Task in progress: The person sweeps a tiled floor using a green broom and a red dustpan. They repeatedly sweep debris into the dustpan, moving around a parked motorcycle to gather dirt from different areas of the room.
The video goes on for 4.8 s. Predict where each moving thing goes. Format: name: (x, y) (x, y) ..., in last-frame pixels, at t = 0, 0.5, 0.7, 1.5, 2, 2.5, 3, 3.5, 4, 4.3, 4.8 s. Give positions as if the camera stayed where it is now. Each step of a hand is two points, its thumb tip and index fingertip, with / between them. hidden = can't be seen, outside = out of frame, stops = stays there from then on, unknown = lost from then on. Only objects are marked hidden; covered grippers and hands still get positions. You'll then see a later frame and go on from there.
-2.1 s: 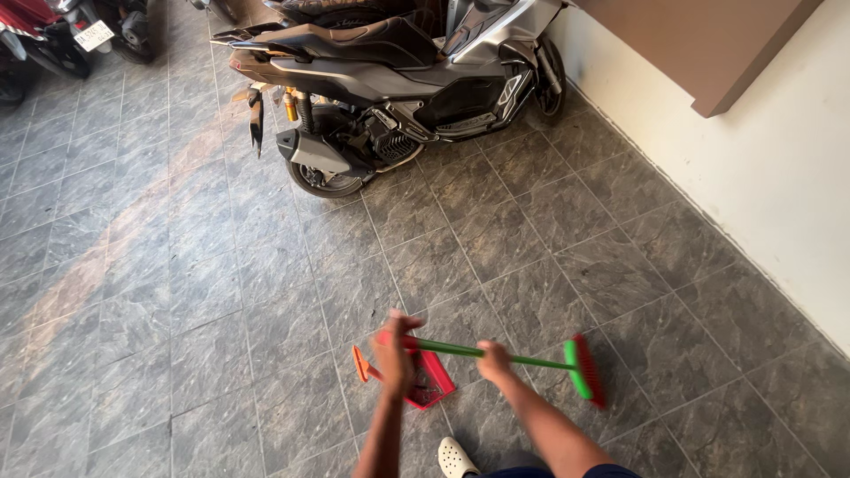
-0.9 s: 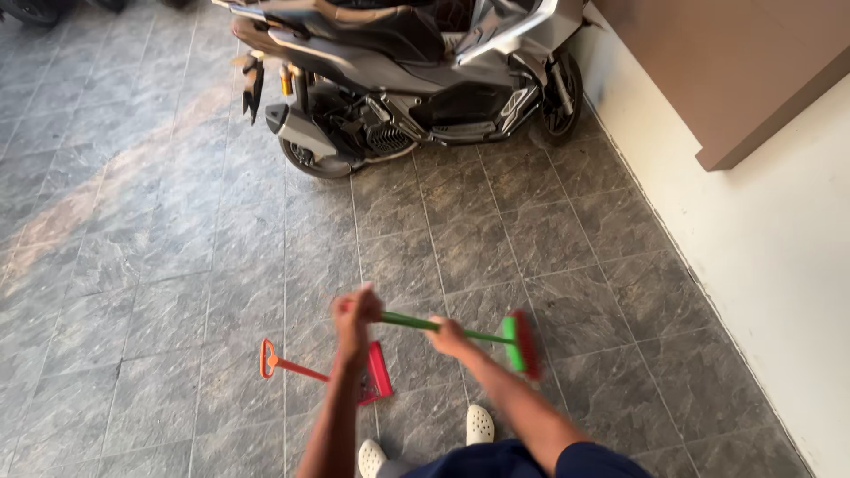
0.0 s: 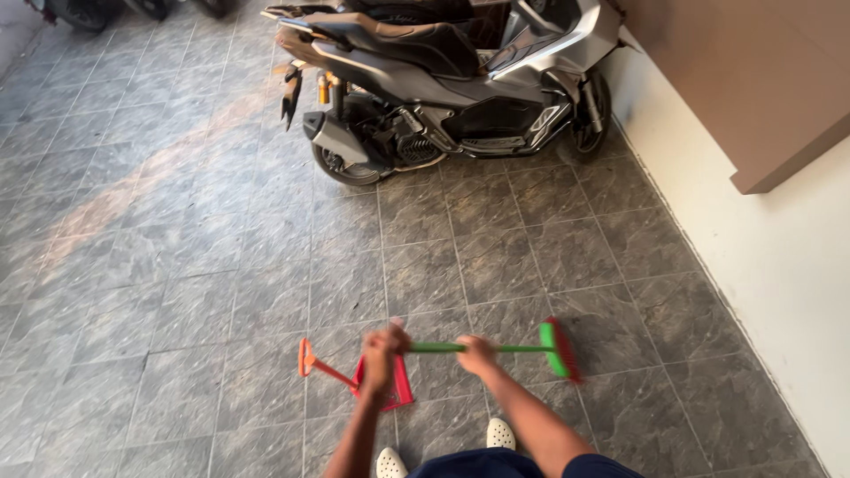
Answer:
green broom with red bristles: (499, 349) (477, 322) (526, 312) (460, 251) (468, 252) (419, 307) (472, 288) (450, 306) (468, 221) (451, 260) (418, 218)
left hand: (393, 329)/(393, 352) (366, 326)/(374, 341) (447, 336)/(448, 348) (358, 271)/(372, 292) (421, 302)/(435, 310) (298, 392)/(325, 399) (429, 360)/(449, 370) (396, 412)/(416, 420) (454, 274)/(467, 278) (419, 330)/(435, 329) (442, 278)/(450, 276)
right hand: (456, 348)/(458, 342) (432, 324)/(434, 327) (488, 325)/(496, 321) (423, 278)/(417, 277) (444, 290)/(443, 279) (383, 347)/(385, 347) (453, 326)/(444, 314) (424, 353)/(414, 358) (456, 254)/(452, 256) (433, 306)/(428, 314) (413, 258)/(404, 266)

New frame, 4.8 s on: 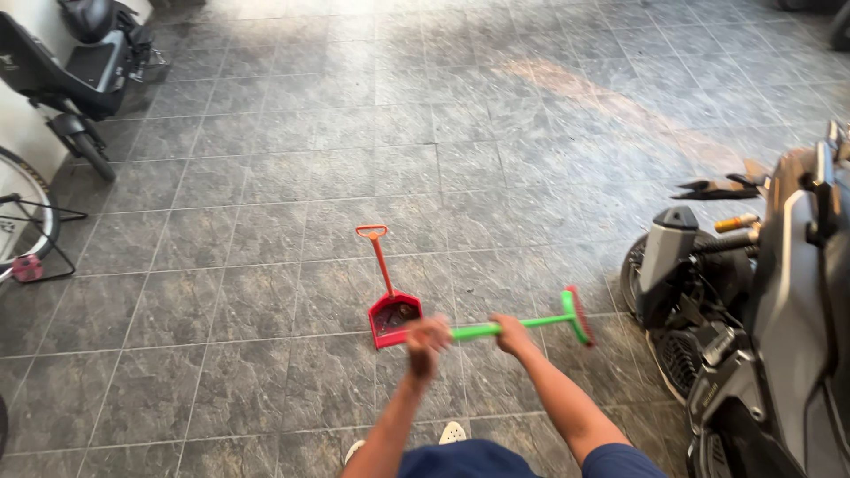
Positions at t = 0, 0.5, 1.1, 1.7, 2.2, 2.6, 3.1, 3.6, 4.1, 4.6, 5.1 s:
green broom with red bristles: (526, 323) (462, 336) (527, 345) (370, 300) (358, 397) (321, 365) (298, 374) (293, 351) (277, 310) (266, 381) (258, 282)
left hand: (426, 327)/(437, 343) (348, 313)/(355, 337) (412, 300)/(417, 321) (270, 186)/(284, 214) (365, 260)/(352, 274) (311, 228)/(297, 251) (320, 231)/(304, 242) (318, 236)/(299, 244) (295, 172)/(278, 188) (291, 279)/(276, 286) (270, 150)/(250, 163)
right hand: (491, 325)/(482, 315) (423, 338)/(420, 337) (487, 335)/(487, 324) (355, 277)/(355, 279) (382, 353)/(382, 355) (338, 324)/(341, 324) (334, 330)/(333, 332) (332, 324)/(334, 324) (319, 281)/(319, 286) (305, 362)/(318, 372) (308, 260)/(312, 261)

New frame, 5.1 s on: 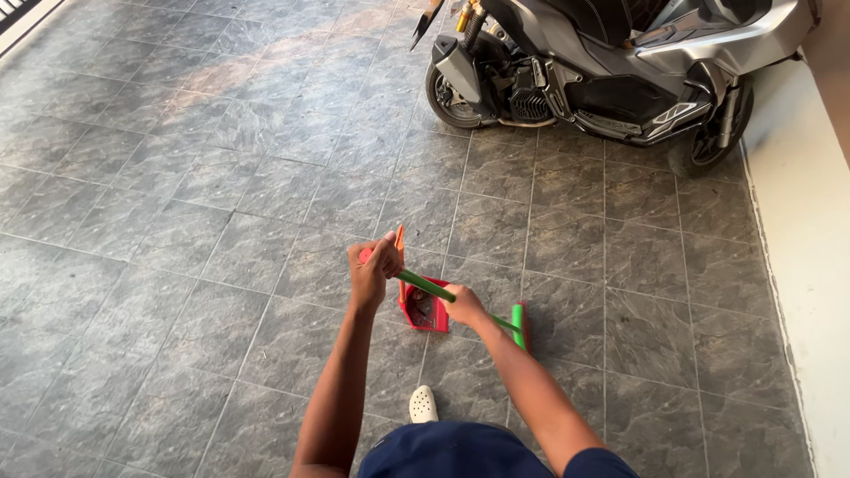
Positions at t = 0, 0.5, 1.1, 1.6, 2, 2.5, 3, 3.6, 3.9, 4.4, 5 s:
green broom with red bristles: (486, 315) (601, 420) (509, 385) outside (501, 431) (442, 419) (442, 473) (437, 439) outside (515, 389) (596, 350)
left hand: (389, 236)/(386, 268) (515, 338)/(509, 362) (415, 342)/(412, 374) (515, 385)/(507, 406) (423, 348)/(413, 376) (334, 315)/(337, 343) (384, 357)/(367, 381) (322, 332)/(317, 357) (440, 395)/(439, 416) (441, 289)/(428, 311) (505, 250)/(503, 272)
right hand: (440, 294)/(439, 294) (549, 386)/(564, 374) (461, 355)/(454, 349) (541, 424)/(557, 410) (467, 389)/(466, 383) (421, 369)/(420, 360) (428, 419)/(433, 415) (417, 389)/(419, 377) (504, 435)/(522, 427) (485, 359)/(483, 348) (551, 323)/(550, 325)

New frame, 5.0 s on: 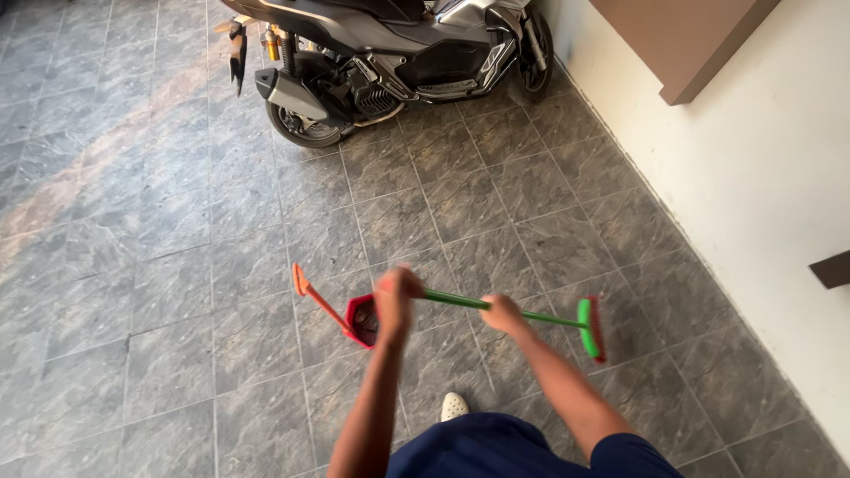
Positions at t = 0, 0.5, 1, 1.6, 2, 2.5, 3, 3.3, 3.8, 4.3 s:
green broom with red bristles: (522, 313) (496, 322) (457, 292) (455, 300) (398, 279) (486, 275) (443, 251) (468, 222) (543, 226) (468, 206)
left hand: (399, 269)/(409, 290) (401, 282)/(407, 304) (332, 251)/(341, 272) (361, 263)/(364, 285) (267, 210)/(267, 243) (380, 240)/(392, 258) (352, 202)/(352, 225) (348, 165)/(354, 188) (471, 194)/(472, 214) (346, 142)/(355, 168)
right hand: (479, 306)/(479, 308) (457, 314)/(452, 306) (416, 290)/(408, 282) (419, 297)/(419, 289) (365, 272)/(362, 272) (450, 268)/(457, 264) (400, 254)/(405, 257) (416, 230)/(415, 226) (500, 235)/(506, 217) (410, 217)/(421, 222)

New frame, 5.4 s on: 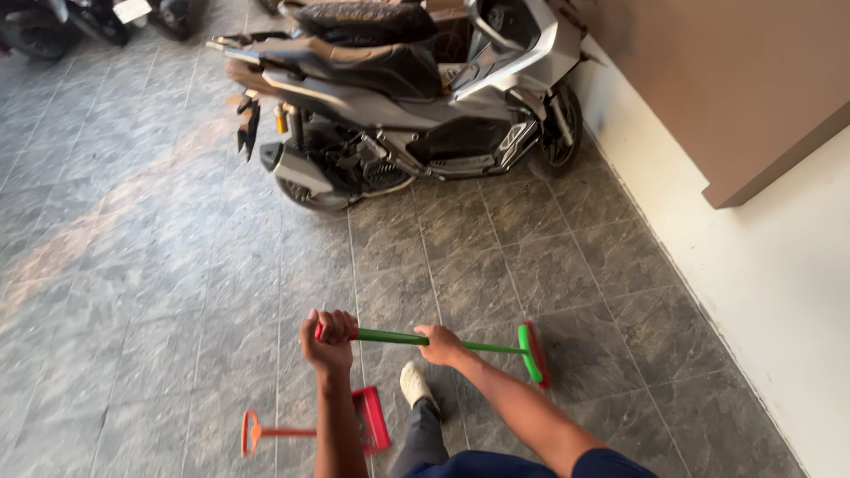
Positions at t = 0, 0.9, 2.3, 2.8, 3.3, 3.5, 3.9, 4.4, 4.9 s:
green broom with red bristles: (465, 345) (441, 242) (401, 197) (486, 223) (399, 203) (425, 185) (462, 187) (388, 213) (414, 234)
left hand: (314, 313)/(325, 339) (349, 192)/(355, 212) (269, 147)/(280, 171) (406, 210)/(411, 228) (276, 172)/(294, 187) (319, 181)/(333, 197) (404, 207)/(415, 221) (279, 226)/(302, 249) (395, 289)/(413, 299)
right hand: (416, 341)/(415, 327) (411, 246)/(409, 231) (370, 215)/(367, 210) (460, 241)/(472, 227) (364, 225)/(367, 215) (398, 213)/(397, 210) (441, 222)/(440, 207) (358, 257)/(363, 259) (409, 270)/(405, 268)

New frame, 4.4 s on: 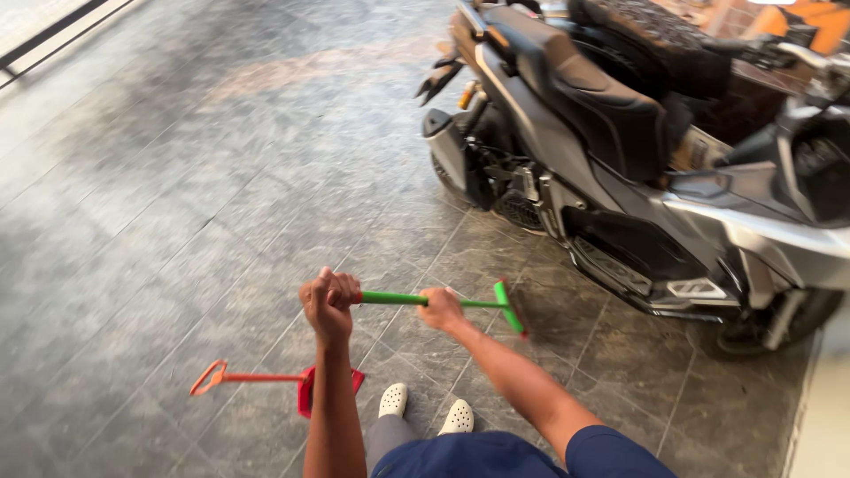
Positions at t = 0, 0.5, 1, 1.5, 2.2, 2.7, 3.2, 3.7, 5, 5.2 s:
green broom with red bristles: (462, 303) (484, 326) (386, 418) (386, 360) (330, 284) (321, 282) (317, 320) (291, 341) (204, 284) (206, 323)
red dustpan with orange handle: (311, 390) (311, 390) (311, 390) (311, 390) (311, 390) (318, 380) (300, 395) (266, 405) (212, 324) (220, 329)
left hand: (325, 274)/(332, 305) (412, 371)/(419, 393) outside (298, 432)/(304, 409) (254, 354)/(212, 357) (244, 352)/(227, 354) (199, 384)/(202, 397) (127, 426)/(150, 436) (114, 290)/(120, 296) (121, 282)/(126, 281)
right hand: (419, 301)/(424, 305) (460, 343)/(459, 336) (346, 421)/(351, 419) (370, 368)/(388, 374) (310, 288)/(329, 293) (298, 279)/(319, 292) (295, 307)/(305, 322) (268, 325)/(281, 335) (194, 272)/(205, 290) (199, 303)/(203, 324)

